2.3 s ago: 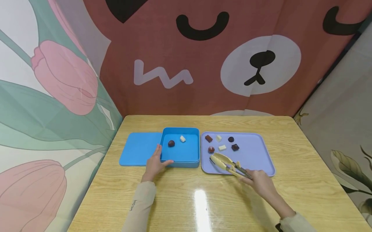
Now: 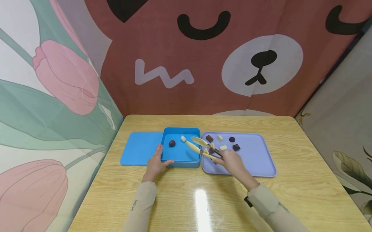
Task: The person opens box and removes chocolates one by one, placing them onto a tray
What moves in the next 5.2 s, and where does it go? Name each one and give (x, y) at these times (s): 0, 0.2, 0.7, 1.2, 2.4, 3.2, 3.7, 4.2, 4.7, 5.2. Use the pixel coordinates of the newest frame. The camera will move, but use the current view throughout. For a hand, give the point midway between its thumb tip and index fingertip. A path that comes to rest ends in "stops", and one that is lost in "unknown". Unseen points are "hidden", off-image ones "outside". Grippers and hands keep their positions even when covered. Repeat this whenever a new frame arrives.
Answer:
yellow-tipped tongs: (206, 150) (203, 149) (197, 144) (196, 144) (196, 144) (199, 144) (201, 144) (193, 144) (192, 145) (195, 145)
right hand: (217, 160) (214, 158) (209, 154) (206, 153) (204, 151) (208, 153) (211, 154) (203, 154) stops

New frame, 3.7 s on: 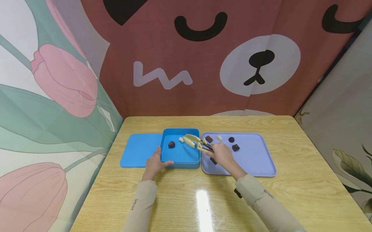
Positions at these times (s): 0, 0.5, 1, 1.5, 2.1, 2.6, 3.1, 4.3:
yellow-tipped tongs: (200, 145) (192, 145) (191, 146) (195, 145) (201, 147) (212, 150) (218, 153) (236, 163)
white heart-shaped chocolate: (181, 140) (181, 140) (181, 140) (181, 141) (185, 140) (194, 141) (201, 142) (219, 150)
right hand: (210, 155) (203, 155) (201, 155) (204, 155) (211, 157) (223, 161) (229, 161) (249, 171)

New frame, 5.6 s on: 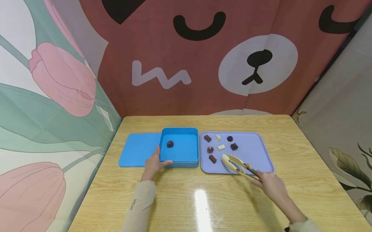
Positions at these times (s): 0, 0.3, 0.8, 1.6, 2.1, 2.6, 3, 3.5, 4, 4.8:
yellow-tipped tongs: (242, 168) (242, 168) (243, 167) (234, 162) (222, 159) (212, 155) (204, 155) (196, 152) (191, 150) (185, 148)
right hand: (257, 182) (256, 182) (256, 181) (246, 170) (235, 166) (223, 163) (212, 162) (206, 158) (201, 157) (195, 157)

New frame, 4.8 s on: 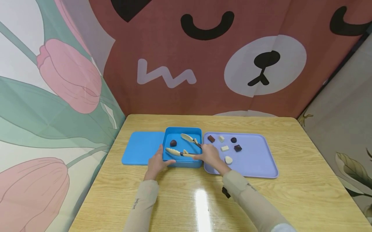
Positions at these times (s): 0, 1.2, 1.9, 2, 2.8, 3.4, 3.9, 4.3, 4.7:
yellow-tipped tongs: (189, 148) (186, 148) (186, 147) (187, 147) (194, 148) (204, 150) (215, 153) (225, 155) (233, 158)
large round dark chocolate: (173, 143) (173, 143) (174, 142) (175, 142) (180, 141) (187, 142) (197, 142) (207, 142) (216, 144)
right hand: (198, 157) (195, 157) (196, 157) (197, 157) (204, 158) (212, 157) (224, 160) (236, 163) (245, 166)

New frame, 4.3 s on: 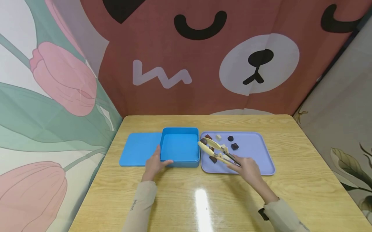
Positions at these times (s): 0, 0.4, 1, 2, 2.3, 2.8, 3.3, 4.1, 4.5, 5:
yellow-tipped tongs: (221, 153) (230, 157) (243, 162) (253, 168) (253, 169) (254, 170) (255, 170) (257, 168) (262, 167) (269, 167)
large round dark chocolate: (203, 142) (212, 143) (226, 145) (237, 153) (238, 154) stops
right hand: (232, 161) (241, 164) (254, 170) (264, 177) (264, 179) (264, 180) (265, 180) (269, 179) (274, 179) (279, 178)

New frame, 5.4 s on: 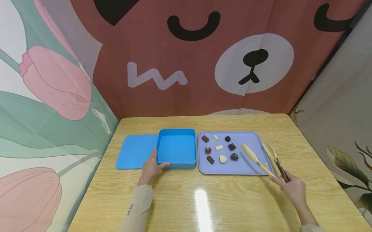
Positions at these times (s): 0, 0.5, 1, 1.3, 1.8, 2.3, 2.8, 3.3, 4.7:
yellow-tipped tongs: (270, 164) (273, 158) (278, 151) stops
right hand: (280, 175) (281, 173) (286, 166) (286, 163) (286, 160) (285, 160) (284, 161) (284, 163) (285, 160)

